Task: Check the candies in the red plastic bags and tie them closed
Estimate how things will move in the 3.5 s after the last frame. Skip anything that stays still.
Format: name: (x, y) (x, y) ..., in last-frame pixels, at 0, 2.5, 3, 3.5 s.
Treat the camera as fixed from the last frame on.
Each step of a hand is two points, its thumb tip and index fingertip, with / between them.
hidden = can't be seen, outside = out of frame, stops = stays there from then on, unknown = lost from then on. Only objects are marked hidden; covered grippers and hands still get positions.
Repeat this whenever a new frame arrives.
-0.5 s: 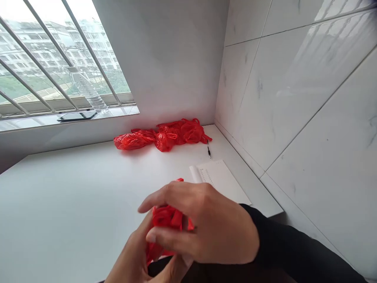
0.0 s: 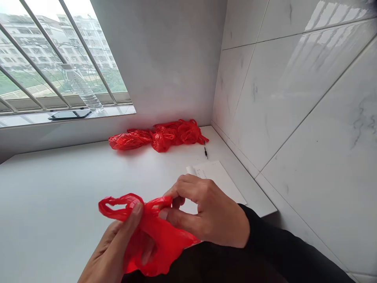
red plastic bag: (156, 238) (176, 218) (167, 210) (163, 220)
right hand: (159, 223)/(159, 213) (186, 202)/(178, 199) (203, 222)/(195, 223) (169, 225)/(173, 191)

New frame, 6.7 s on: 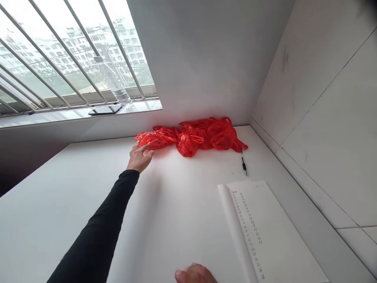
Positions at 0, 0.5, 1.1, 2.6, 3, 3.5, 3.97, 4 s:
red plastic bag: (151, 140) (155, 179) outside outside outside (177, 282) outside outside
left hand: (155, 151)/(151, 144) (162, 196)/(165, 187) outside/(162, 262) (158, 282)/(144, 238) outside/(152, 252) (135, 277)/(117, 251) (143, 282)/(120, 264) outside/(123, 265)

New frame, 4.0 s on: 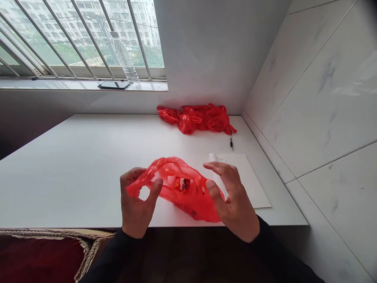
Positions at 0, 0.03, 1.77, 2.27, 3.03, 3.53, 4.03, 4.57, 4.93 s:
red plastic bag: (184, 190) (185, 193) (182, 201) (186, 198) (187, 196) (189, 197) (193, 188) (207, 222) (190, 214)
left hand: (159, 181)/(145, 172) (158, 181)/(146, 173) (143, 179)/(151, 180) (144, 179)/(152, 181) (148, 181)/(155, 180) (168, 186)/(170, 187) (131, 168)/(138, 172) (170, 171)/(172, 155) (171, 179)/(180, 169)
right hand: (210, 183)/(204, 168) (208, 184)/(199, 168) (193, 207)/(187, 205) (209, 212)/(203, 217) (211, 207)/(206, 208) (195, 225)/(188, 213) (238, 171)/(241, 172) (238, 161)/(235, 169) (181, 195)/(179, 191)

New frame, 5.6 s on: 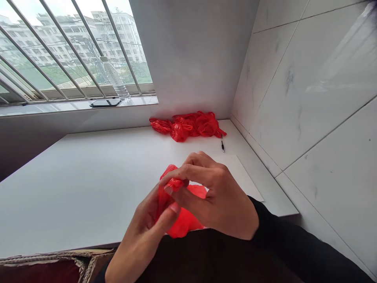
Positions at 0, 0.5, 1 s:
left hand: (182, 201)/(181, 198) (162, 185)/(176, 192) (173, 201)/(174, 192)
right hand: (171, 190)/(161, 196) (183, 186)/(178, 190) (182, 183)/(172, 186)

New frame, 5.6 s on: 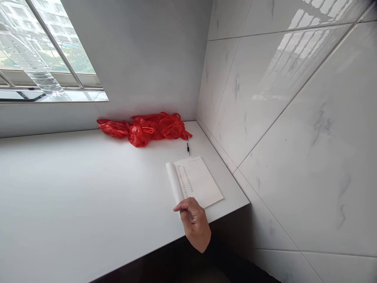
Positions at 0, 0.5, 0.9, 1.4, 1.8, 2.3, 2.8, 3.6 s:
red plastic bag: (140, 134) (140, 134) (140, 134) (140, 134) (135, 134) (136, 154) (143, 194) (129, 200)
right hand: (184, 209)/(174, 212) (183, 212)/(175, 214) (180, 214)/(171, 217) (180, 175)/(176, 174) (181, 167)/(178, 170) (181, 168)/(179, 172) (166, 184)/(162, 181) (149, 203)/(147, 196)

